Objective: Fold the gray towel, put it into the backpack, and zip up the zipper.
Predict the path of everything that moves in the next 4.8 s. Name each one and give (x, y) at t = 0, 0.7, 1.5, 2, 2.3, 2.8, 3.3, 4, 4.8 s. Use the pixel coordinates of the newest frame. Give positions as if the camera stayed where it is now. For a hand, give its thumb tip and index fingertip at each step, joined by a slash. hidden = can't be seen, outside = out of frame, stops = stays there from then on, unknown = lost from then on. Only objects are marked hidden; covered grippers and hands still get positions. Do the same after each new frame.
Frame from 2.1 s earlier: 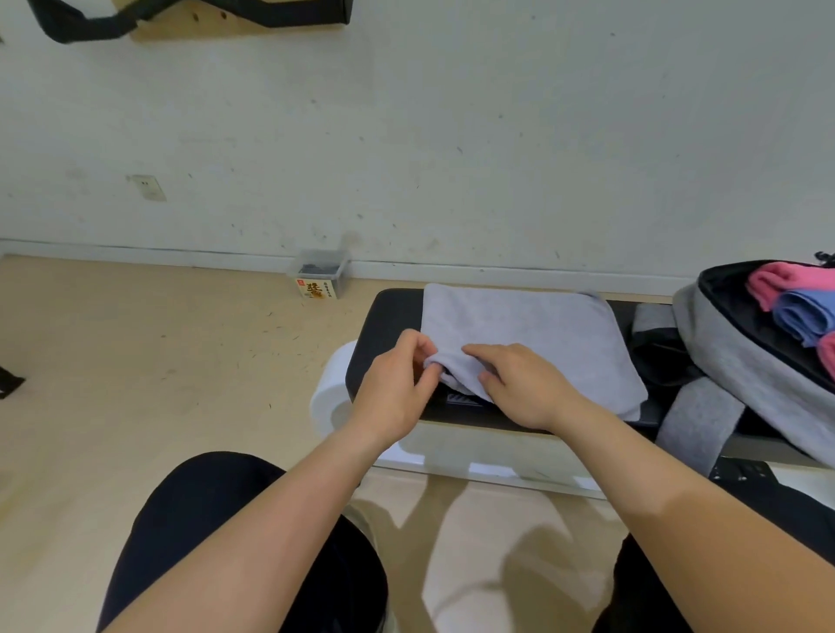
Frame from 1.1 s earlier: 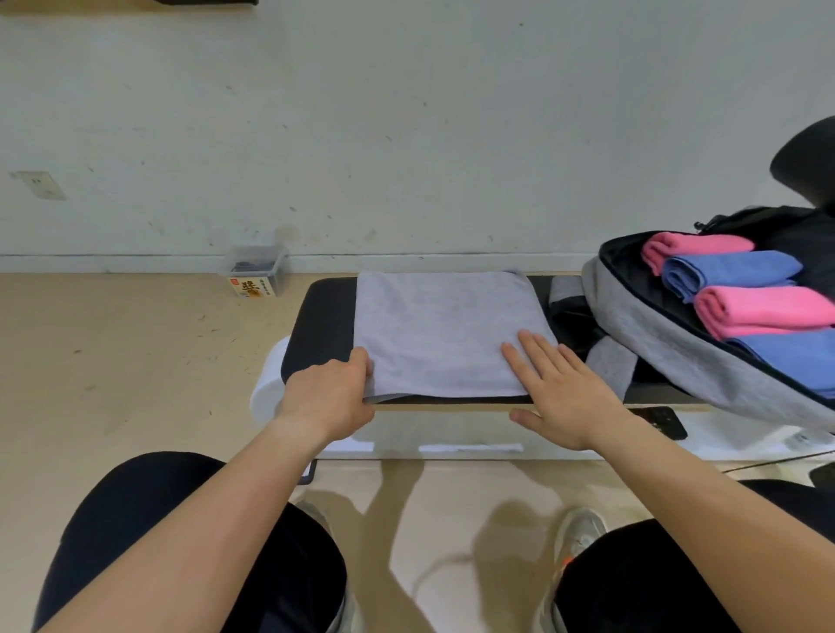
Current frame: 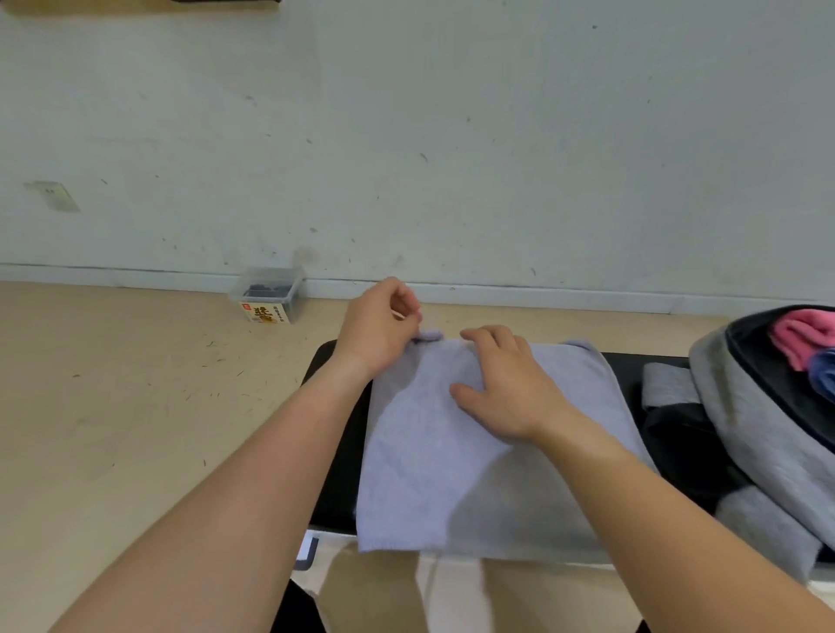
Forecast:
gray towel: (489, 446) (500, 449) (498, 463) (519, 361) (473, 372) (471, 425) (468, 491) (463, 498) (528, 460)
left hand: (413, 316)/(414, 312) (395, 324)/(407, 314) (419, 396)/(414, 393) (328, 297)/(334, 312) (203, 169)/(217, 199) (343, 258)/(320, 280) (450, 377)/(447, 369) (457, 403)/(451, 399) (417, 381)/(401, 354)
right hand: (454, 383)/(465, 330) (452, 383)/(454, 343) (499, 310)/(497, 316) (669, 133)/(667, 141) (666, 210)/(656, 231) (616, 278)/(609, 291) (466, 401)/(474, 397) (462, 418)/(449, 393) (546, 272)/(536, 274)

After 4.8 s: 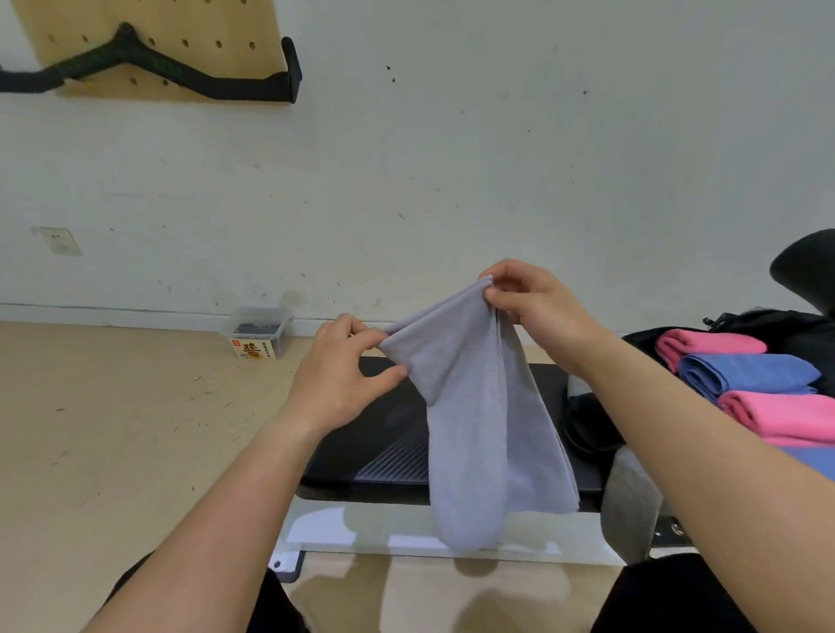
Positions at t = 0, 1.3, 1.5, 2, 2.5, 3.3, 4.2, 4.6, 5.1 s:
gray towel: (480, 411) (446, 419) (448, 411) (449, 410) (446, 405) (457, 425) (458, 436) (450, 440) (459, 460)
left hand: (408, 366)/(396, 350) (414, 314)/(408, 311) (412, 313)/(408, 308) (458, 383)/(442, 348) (410, 335)/(384, 308) (420, 452)/(420, 438) (447, 389)/(445, 388) (447, 412)/(435, 377) (434, 428)/(423, 411)
right hand: (486, 292)/(479, 292) (487, 322)/(484, 326) (477, 320)/(475, 324) (475, 325)/(474, 329) (473, 314)/(470, 317) (513, 424)/(506, 421) (470, 387)/(460, 379) (454, 412)/(454, 377) (482, 438)/(480, 412)

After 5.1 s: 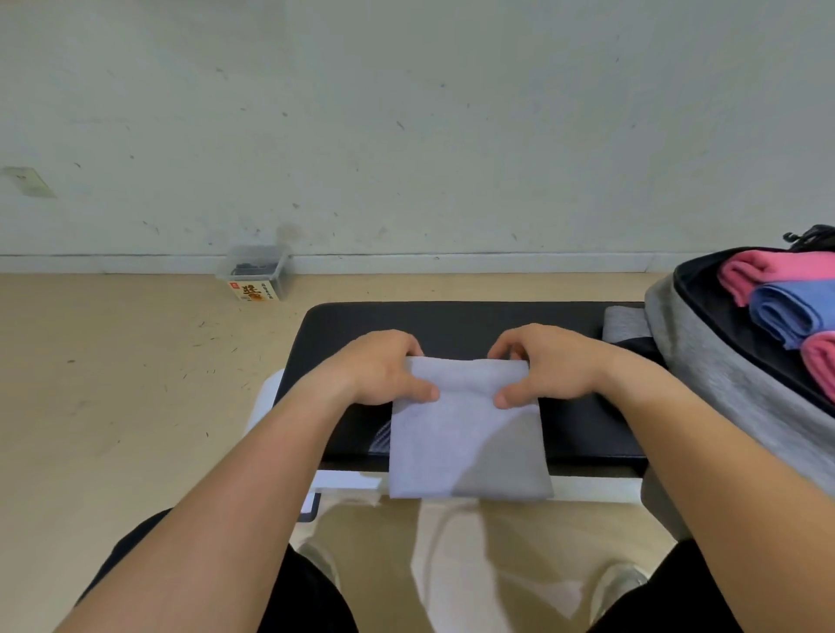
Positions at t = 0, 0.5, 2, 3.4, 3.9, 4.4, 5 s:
gray towel: (467, 426) (459, 342) (474, 376) (664, 396) outside (817, 331) outside
gray and black backpack: (754, 365) (754, 365) (754, 365) (754, 365) outside outside (832, 392)
left hand: (437, 390)/(424, 368) (420, 330)/(422, 308) (446, 334)/(441, 337) (611, 366)/(585, 334) outside (717, 338)/(722, 339) (710, 312)/(721, 320)
right hand: (495, 400)/(493, 366) (493, 324)/(491, 310) (457, 368)/(496, 365) (626, 352)/(648, 325) outside (748, 324)/(770, 326) (761, 325)/(726, 311)

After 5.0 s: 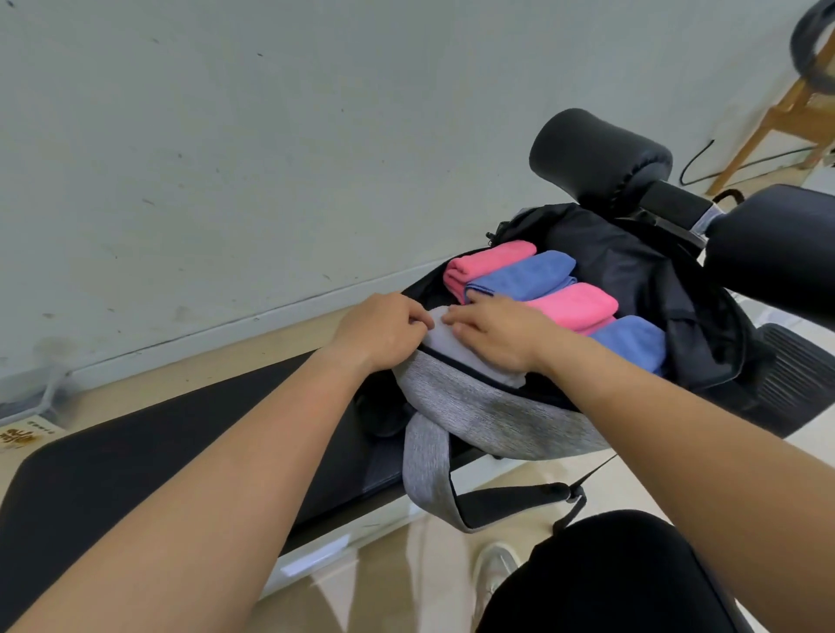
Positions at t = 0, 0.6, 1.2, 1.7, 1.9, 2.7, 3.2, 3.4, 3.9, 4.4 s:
gray towel: (463, 350) (520, 352) (520, 352) (520, 352) (520, 352) hidden hidden hidden hidden hidden
gray and black backpack: (568, 337) (573, 342) (549, 342) (577, 352) (578, 347) (567, 346) (557, 345) (549, 339) stops
left hand: (418, 325)/(435, 326) (469, 338)/(454, 313) (639, 284)/(631, 256) (586, 248)/(615, 186) (581, 234)/(609, 213) (492, 421)/(464, 418) (666, 458)/(665, 417) (650, 455)/(647, 412) (694, 468)/(670, 419) (673, 430)/(688, 431)
right hand: (454, 324)/(438, 317) (523, 308)/(524, 275) (718, 317)/(721, 292) (676, 257)/(649, 238) (644, 273)/(618, 261) (587, 411)/(567, 393) (675, 445)/(695, 426) (675, 435)/(690, 426) (686, 447)/(707, 420) (707, 440)/(733, 418)

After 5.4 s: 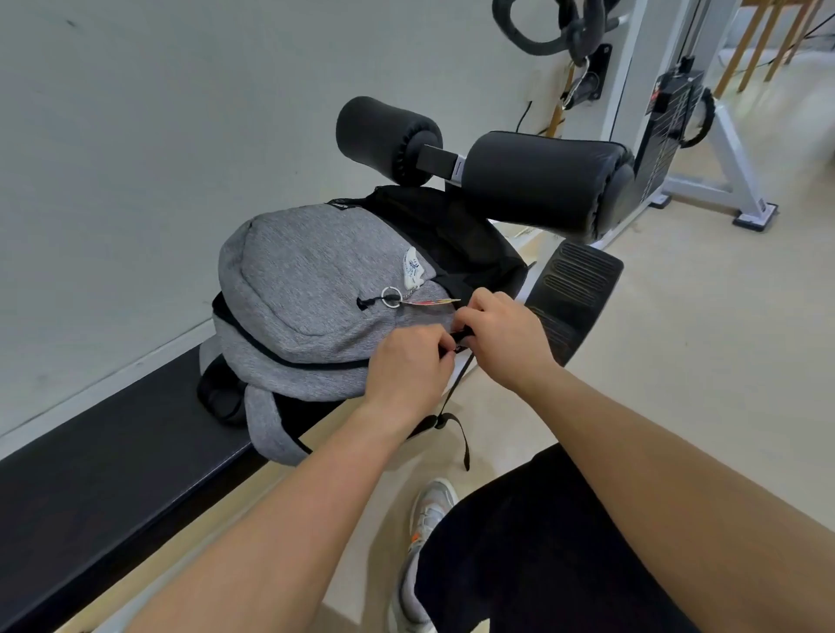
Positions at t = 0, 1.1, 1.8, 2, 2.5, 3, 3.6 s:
gray and black backpack: (355, 294) (347, 301) (349, 299) (350, 300) (346, 303) (322, 316) (340, 307)
left hand: (448, 345)/(451, 342) (212, 316)/(217, 315) (212, 268)/(209, 264) (220, 263)/(216, 260) (234, 261)/(232, 258) (228, 270)/(228, 263) (231, 306)/(233, 298)
right hand: (471, 340)/(462, 330) (266, 357)/(289, 331) (202, 289)/(234, 276) (225, 291)/(239, 292) (209, 343)/(229, 332) (206, 322)/(224, 321) (255, 270)/(259, 257)

